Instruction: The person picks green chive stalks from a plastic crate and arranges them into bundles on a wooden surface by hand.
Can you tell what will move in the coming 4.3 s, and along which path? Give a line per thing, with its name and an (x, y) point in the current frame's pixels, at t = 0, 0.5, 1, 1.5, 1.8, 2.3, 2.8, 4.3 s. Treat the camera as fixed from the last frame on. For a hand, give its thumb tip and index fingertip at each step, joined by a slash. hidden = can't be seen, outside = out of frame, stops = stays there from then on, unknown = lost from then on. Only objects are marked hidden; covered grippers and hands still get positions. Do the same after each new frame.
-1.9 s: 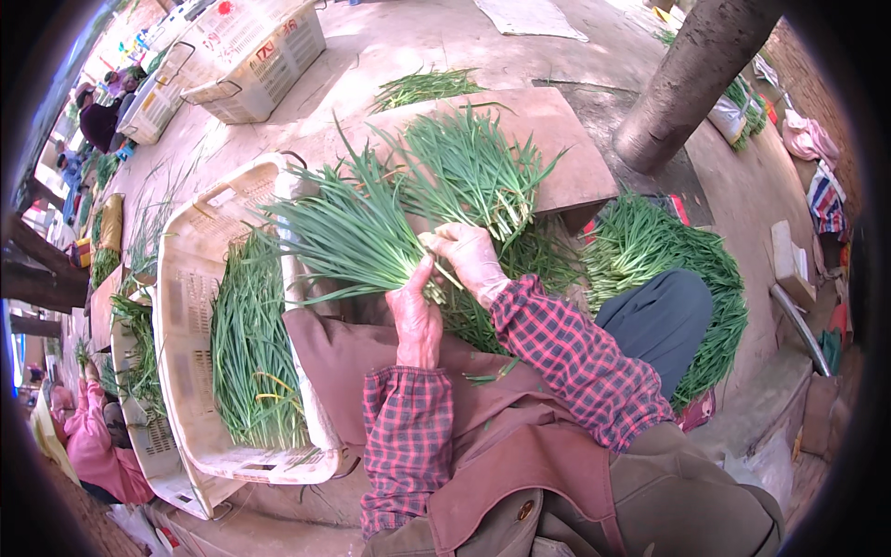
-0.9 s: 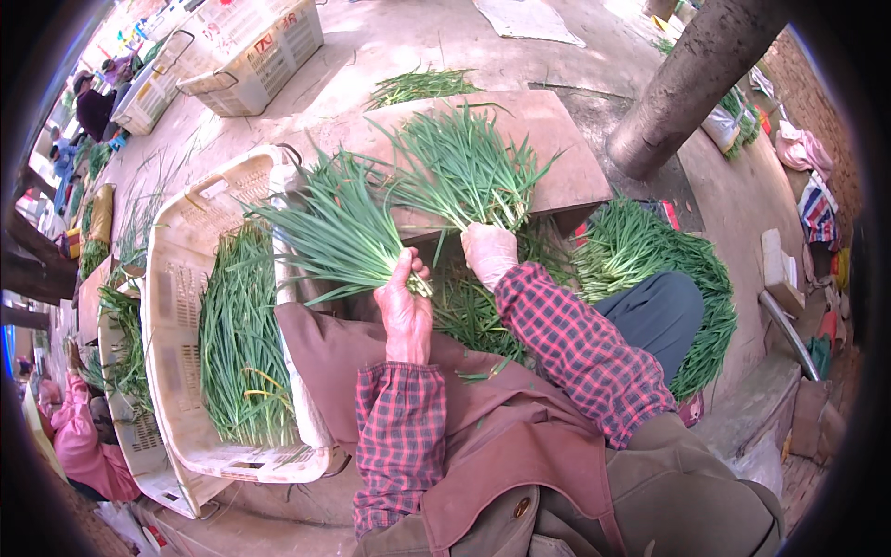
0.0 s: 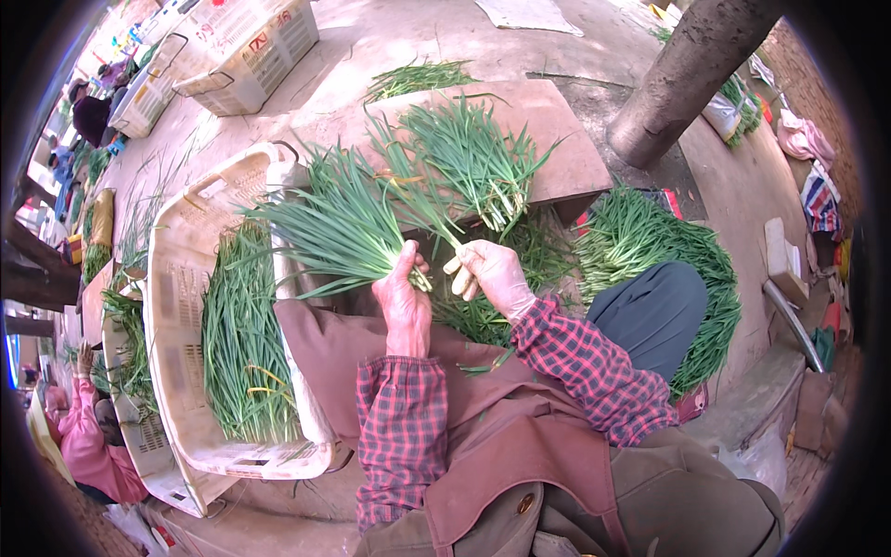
large bunch of green chives: (348, 231) (353, 230) (363, 221) (359, 224) (360, 222) (364, 220) (361, 220) (347, 229)
few green chive stalks: (422, 203) (408, 218) (391, 224) hidden hidden hidden hidden hidden
right hand: (462, 250)/(452, 264) (461, 268)/(465, 270) (444, 277)/(448, 246) (483, 241)/(476, 235) (465, 268)/(464, 261) (447, 268)/(447, 259) (465, 255)/(461, 256) (457, 246)/(459, 253)

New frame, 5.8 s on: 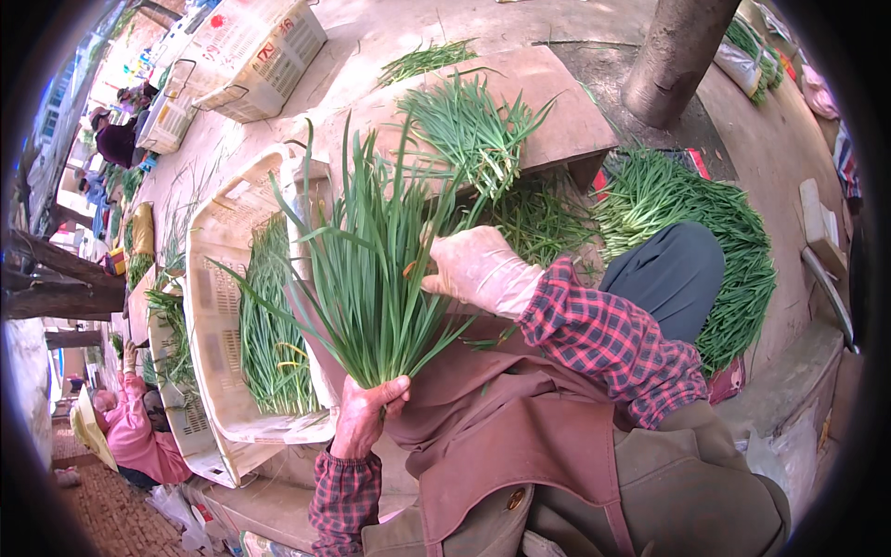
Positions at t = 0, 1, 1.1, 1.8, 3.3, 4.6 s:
large bunch of green chives: (368, 285) (402, 269) (411, 278) (421, 346) (424, 362) (430, 368)
left hand: (408, 376)/(399, 371) (316, 329)/(336, 284) (321, 337)/(343, 294) (350, 410)/(368, 384) (364, 415)/(381, 391) (360, 426)/(371, 411)
right hand: (426, 276)/(441, 255) (571, 182)/(562, 178) (567, 183)/(560, 177) (484, 186)/(477, 171) (417, 309)/(386, 285) (474, 231)/(460, 217)

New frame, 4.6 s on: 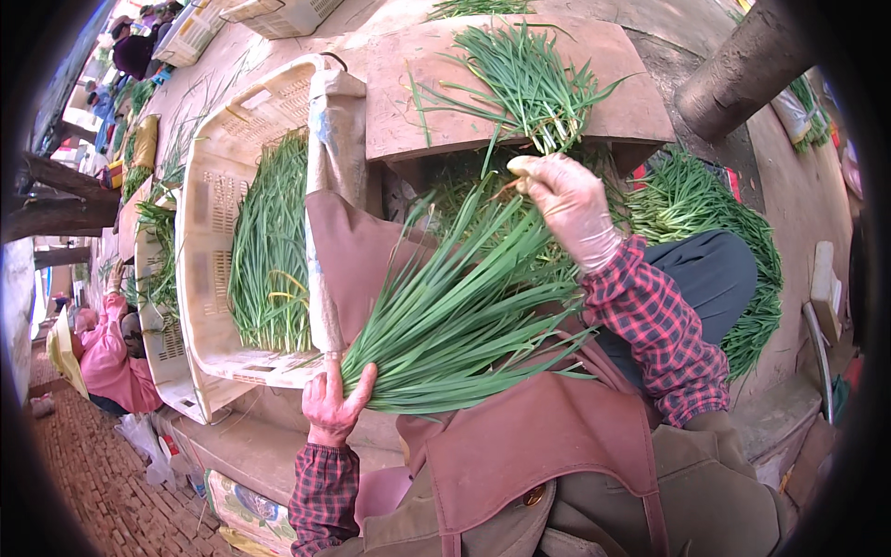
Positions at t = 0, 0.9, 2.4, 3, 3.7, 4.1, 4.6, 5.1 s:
large bunch of green chives: (445, 323) (442, 341) (446, 330) (446, 335) (447, 329) (444, 331) (454, 318) (472, 340)
left hand: (356, 377)/(373, 362) (349, 376)/(354, 362) (356, 377)/(360, 362) (356, 379)/(361, 361) (356, 378)/(361, 361) (357, 376)/(362, 359) (355, 367)/(372, 348) (376, 361)/(403, 342)
right hand: (530, 184)/(520, 165) (427, 222)/(443, 224) (484, 182)/(475, 177) (443, 252)/(457, 253) (445, 208)/(448, 220) (459, 191)/(458, 201) (483, 162)/(471, 161) (433, 253)/(401, 213)

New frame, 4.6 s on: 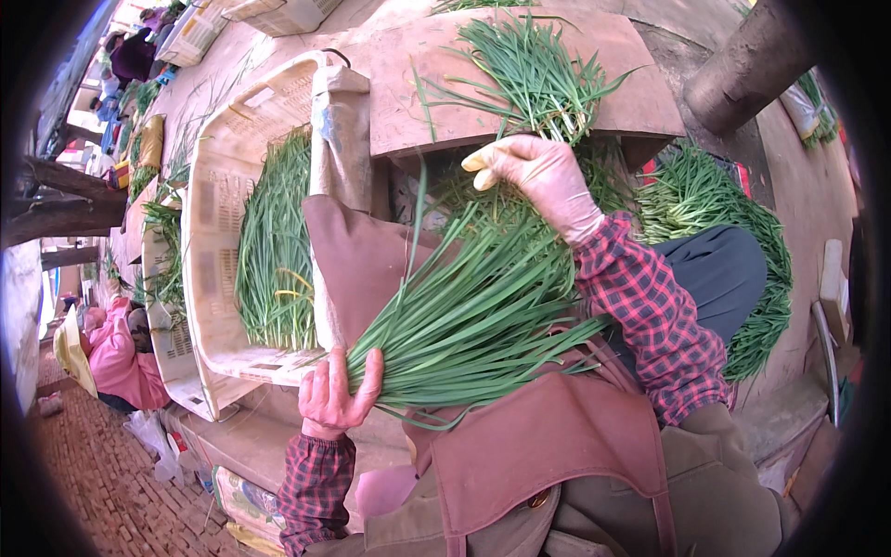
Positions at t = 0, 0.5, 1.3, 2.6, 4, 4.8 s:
large bunch of green chives: (459, 317) (477, 340) (470, 327) (453, 359) (411, 272) (404, 254)
left hand: (360, 367)/(375, 348) (380, 362)/(407, 343) (377, 351)/(404, 336) (380, 354)/(404, 331) (328, 354)/(323, 318) (347, 355)/(325, 323)
right hand: (487, 159)/(474, 158) (437, 252)/(404, 212) (474, 127)/(466, 118) (376, 312)/(372, 303) (574, 293)/(562, 253) (525, 304)/(521, 305)

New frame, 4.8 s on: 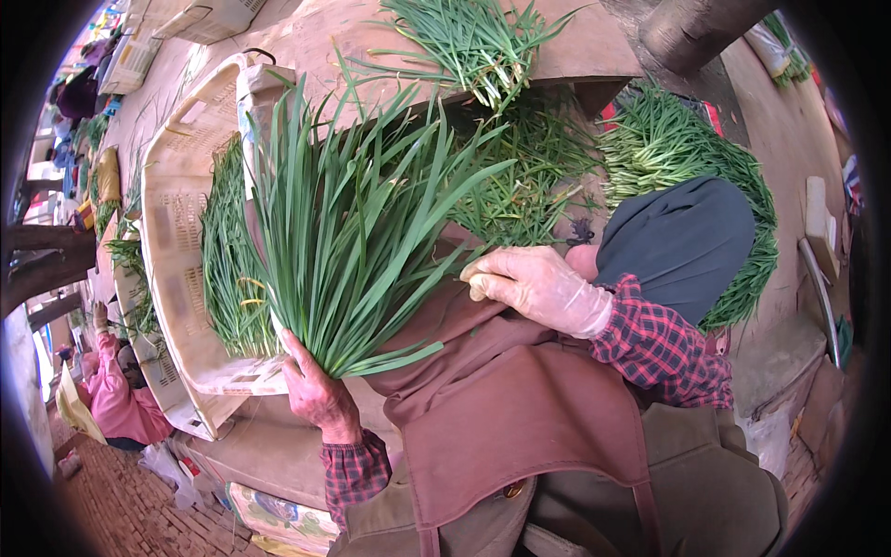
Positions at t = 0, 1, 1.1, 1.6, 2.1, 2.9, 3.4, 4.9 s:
large bunch of green chives: (351, 244) (359, 278) (359, 277) (366, 278) (358, 284) (362, 281) stops
left hand: (314, 356)/(283, 329) (321, 371)/(298, 350) (320, 368)/(298, 348) (321, 367)/(300, 348) (322, 367)/(300, 349) (322, 364)/(304, 344) (330, 362)/(303, 346) (332, 365)/(315, 347)
right hand: (477, 281)/(476, 281) (438, 258)/(456, 216) (422, 278)/(444, 241) (448, 211)/(446, 192) (395, 254)/(402, 242) (420, 247)/(411, 232) (423, 231)/(420, 220) (445, 163)/(447, 184)

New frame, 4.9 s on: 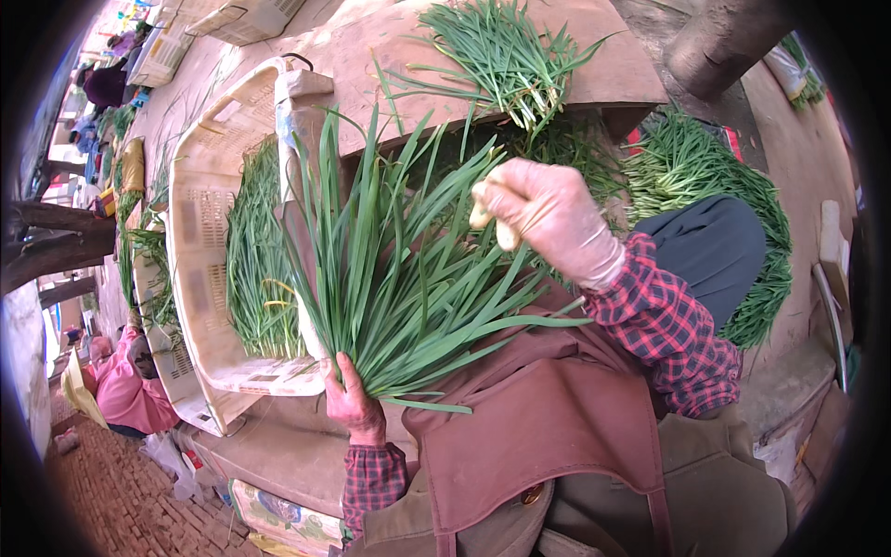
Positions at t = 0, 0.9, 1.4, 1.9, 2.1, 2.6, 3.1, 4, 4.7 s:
large bunch of green chives: (390, 285) (397, 308) (412, 304) (415, 306) (412, 307) (412, 306) (415, 303) (414, 305) (417, 310)
right hand: (486, 182)/(486, 201) (427, 252)/(434, 258) (544, 210)/(548, 218) (505, 214)/(499, 209) (480, 248)/(458, 201) (521, 191)/(514, 195) (465, 183)/(479, 191) (431, 197)/(441, 179) (406, 165)/(415, 184)

